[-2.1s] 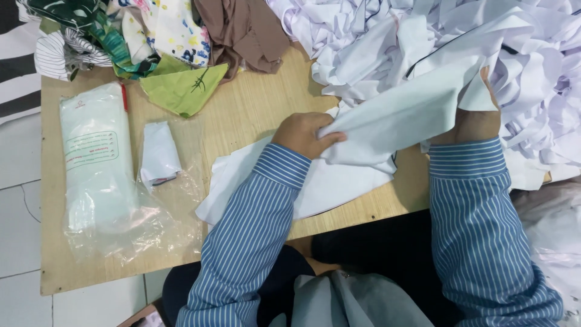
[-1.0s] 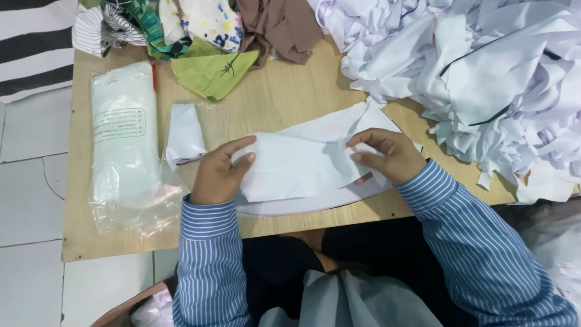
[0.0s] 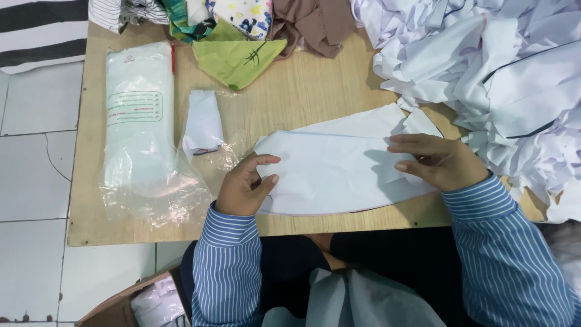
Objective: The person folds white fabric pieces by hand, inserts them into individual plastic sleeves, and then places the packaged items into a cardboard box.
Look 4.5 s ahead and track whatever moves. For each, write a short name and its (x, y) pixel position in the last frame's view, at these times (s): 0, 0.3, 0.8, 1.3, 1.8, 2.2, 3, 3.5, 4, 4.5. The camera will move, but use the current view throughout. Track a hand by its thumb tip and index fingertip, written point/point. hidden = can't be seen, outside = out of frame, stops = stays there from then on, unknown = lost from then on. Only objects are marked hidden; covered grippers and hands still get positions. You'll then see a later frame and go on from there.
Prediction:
long white fabric piece: (331, 173) (329, 176) (332, 177) (331, 176) (332, 173) (332, 173) (335, 173) (341, 175) (318, 165) (318, 165)
small white fabric piece with navy edge: (420, 124) (420, 124) (432, 137) (431, 124) (431, 124) (431, 124) (431, 124) (432, 126) (380, 195) (345, 200)
left hand: (276, 177)/(277, 163) (262, 183)/(269, 155) (264, 177)/(258, 149) (301, 187)/(311, 166) (276, 193)/(294, 167) (252, 188)/(270, 159) (250, 188)/(267, 157) (305, 184)/(287, 156) (339, 205)/(335, 166) (318, 187)/(310, 198)
right hand: (399, 169)/(390, 149) (412, 171)/(385, 155) (435, 148)/(430, 126) (393, 167)/(396, 152) (405, 158)/(402, 151) (415, 154)/(400, 157) (421, 168)/(416, 161) (436, 153)/(438, 143) (407, 184)/(396, 183) (351, 221)/(369, 169)

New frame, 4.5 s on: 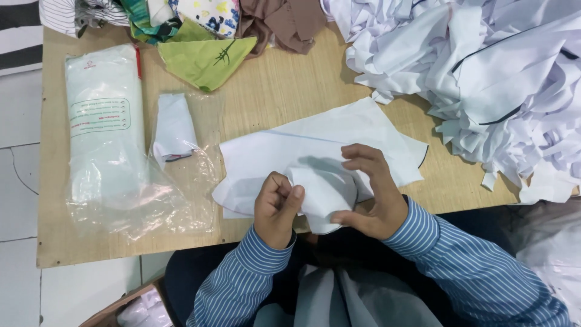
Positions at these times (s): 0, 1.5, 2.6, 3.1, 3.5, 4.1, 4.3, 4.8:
long white fabric piece: (286, 162) (286, 162) (286, 162) (307, 171) stops
wide white fabric panel: (331, 125) (331, 125) (331, 125) (331, 125) (331, 125) (331, 125) (312, 125) (309, 124)
small white fabric piece with navy edge: (324, 195) (349, 140) (365, 153) (358, 156) stops
left hand: (297, 184)/(290, 196) (311, 169)/(321, 165) (324, 186)/(335, 188) (262, 161)/(251, 152) (233, 177)/(213, 167) (253, 176)/(233, 149) (256, 169)/(227, 146) (257, 171)/(251, 154)
right hand: (331, 216)/(346, 163) (387, 144)/(389, 144) (403, 145)/(400, 130) (387, 150)/(412, 136) (390, 147)/(402, 140) (385, 150)/(399, 137) (388, 149)/(398, 139) (394, 145)/(402, 119)

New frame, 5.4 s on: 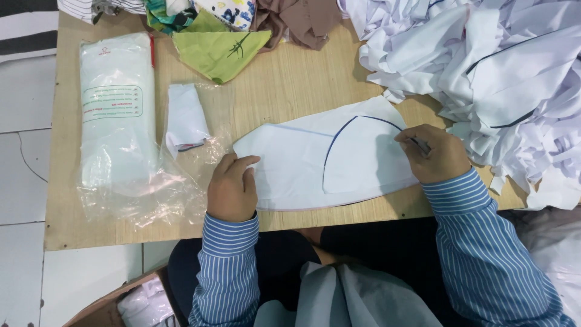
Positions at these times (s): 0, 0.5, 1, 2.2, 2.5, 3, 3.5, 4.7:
long white fabric piece: (318, 169) (310, 174) (288, 171) (303, 170) (310, 171) (327, 178) (322, 198) (326, 179)
wide white fabric panel: (322, 124) (302, 133) (253, 149) (259, 149) (265, 146) (280, 145) (278, 151) (280, 133)
small white fabric piece with navy edge: (366, 155) (367, 150) (329, 112) (333, 113) (335, 114) (339, 122) (333, 141) (332, 127)
left hand: (248, 170)/(255, 162) (262, 206)/(258, 177) (275, 229)/(260, 192) (292, 218)/(272, 182) (294, 229)/(301, 195) (297, 228)/(308, 226) (288, 239)/(295, 235) (289, 190)/(282, 163)
right hand: (406, 142)/(399, 136) (406, 132)/(398, 122) (352, 71)/(340, 68) (322, 217)/(320, 213) (334, 231)/(330, 223) (369, 237)/(357, 233) (365, 244)/(352, 239) (372, 181)/(369, 165)

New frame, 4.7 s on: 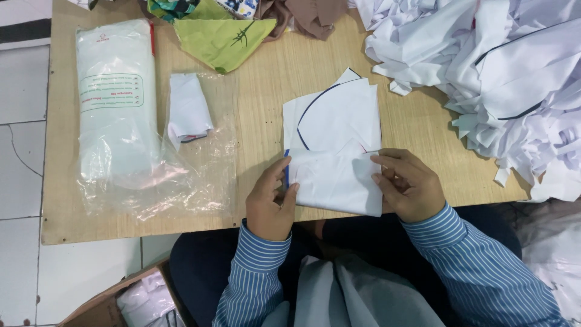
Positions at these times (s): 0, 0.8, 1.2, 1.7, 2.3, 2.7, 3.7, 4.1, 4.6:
long white fabric piece: (333, 173) (330, 167) (336, 173) (338, 182) (338, 182) (339, 178) (339, 181) (339, 182) (337, 185)
wide white fabric panel: (292, 125) (290, 124) (292, 129) (291, 139) (291, 143) (291, 143) (291, 148) (292, 159) (294, 165)
small white fabric piece with navy edge: (338, 121) (336, 121) (340, 125) (339, 136) (340, 138) (340, 136) (340, 141) (341, 147) (345, 157)
left hand: (294, 184)/(287, 157) (304, 212)/(311, 201) (315, 210)/(319, 204) (315, 204)/(315, 198) (301, 180)/(294, 169) (301, 177)/(296, 171) (319, 198)/(323, 186) (310, 189)/(307, 176) (307, 182)/(299, 172)
right hand: (377, 175)/(374, 159) (351, 216)/(350, 205) (370, 209)/(361, 204) (377, 200)/(369, 193) (372, 172)/(372, 168) (386, 161)/(385, 155) (364, 196)/(359, 186) (371, 180)/(367, 172) (366, 174)/(367, 168)

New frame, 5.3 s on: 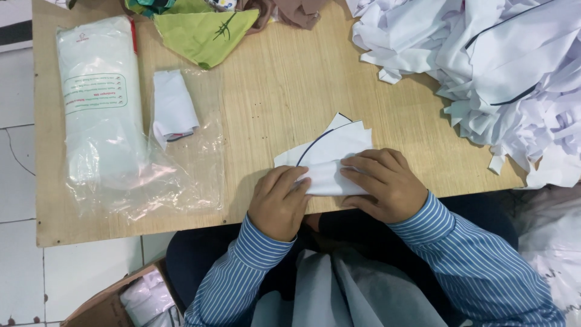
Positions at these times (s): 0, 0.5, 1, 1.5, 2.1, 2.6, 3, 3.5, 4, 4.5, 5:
long white fabric piece: (327, 176) (331, 178) (334, 173) (335, 170) (336, 183) (344, 189) (340, 207) (344, 195) (313, 167) (325, 155) (322, 146)
small white fabric piece with navy edge: (336, 145) (339, 158) hidden hidden hidden hidden hidden hidden hidden hidden hidden
clear plastic sleeve: (189, 142) (189, 142) (189, 142) (189, 142) (189, 142) (189, 142) (189, 142) (189, 142) (185, 146) (210, 136) (232, 123)
folded white fabric bundle: (174, 106) (174, 106) (174, 106) (174, 106) (174, 106) (174, 106) (174, 106) (174, 106) (174, 106) (184, 114) (199, 124)
left hand: (311, 193)/(308, 181) (299, 189)/(299, 170) (302, 173)/(303, 164) (343, 183)/(342, 163) (326, 181)/(321, 168) (348, 196)/(334, 182) (322, 211)/(312, 189) (168, 230)/(162, 197) (179, 204)/(177, 197) (235, 175)/(236, 176) (277, 152)/(277, 155)
right hand: (342, 199)/(343, 172) (359, 186)/(357, 174) (361, 163)/(366, 149) (378, 150)/(379, 144) (375, 187)/(370, 176) (353, 195)/(352, 180) (343, 205)/(341, 203) (347, 187)/(345, 189) (312, 160)/(314, 159) (328, 147)/(331, 147) (331, 154)/(337, 149)

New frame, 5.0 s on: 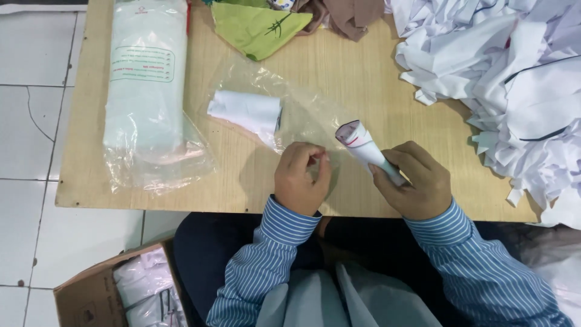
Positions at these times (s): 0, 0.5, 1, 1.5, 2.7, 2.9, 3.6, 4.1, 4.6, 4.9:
long white fabric piece: (368, 153) (349, 158) (354, 147) (350, 143) (350, 160) (346, 161) (338, 147) (345, 149) (345, 143) (339, 149)
clear plastic sleeve: (283, 116) (292, 120) (303, 130) (306, 138) (312, 149) (309, 150) (300, 151) (308, 152) (315, 153) (314, 158)
folded white fabric bundle: (246, 113) (255, 116) (268, 133) (260, 142) (279, 163) (290, 164) (274, 167) (272, 168) (288, 168) (288, 174)
left hand: (323, 151)/(323, 154) (335, 157)/(336, 158) (364, 172)/(365, 171) (298, 133)/(287, 124) (314, 145)/(303, 113) (308, 142)/(275, 111) (373, 198)/(360, 141) (316, 152)/(306, 138) (292, 143)/(294, 139) (293, 142)/(296, 140)
right hand: (375, 162)/(382, 158) (360, 168)/(359, 160) (360, 149)/(365, 144) (362, 145)/(364, 133) (350, 160)/(354, 149) (347, 162)/(359, 141) (351, 156)/(360, 155) (362, 173)/(375, 152) (368, 156)/(376, 149) (363, 163)/(365, 149)

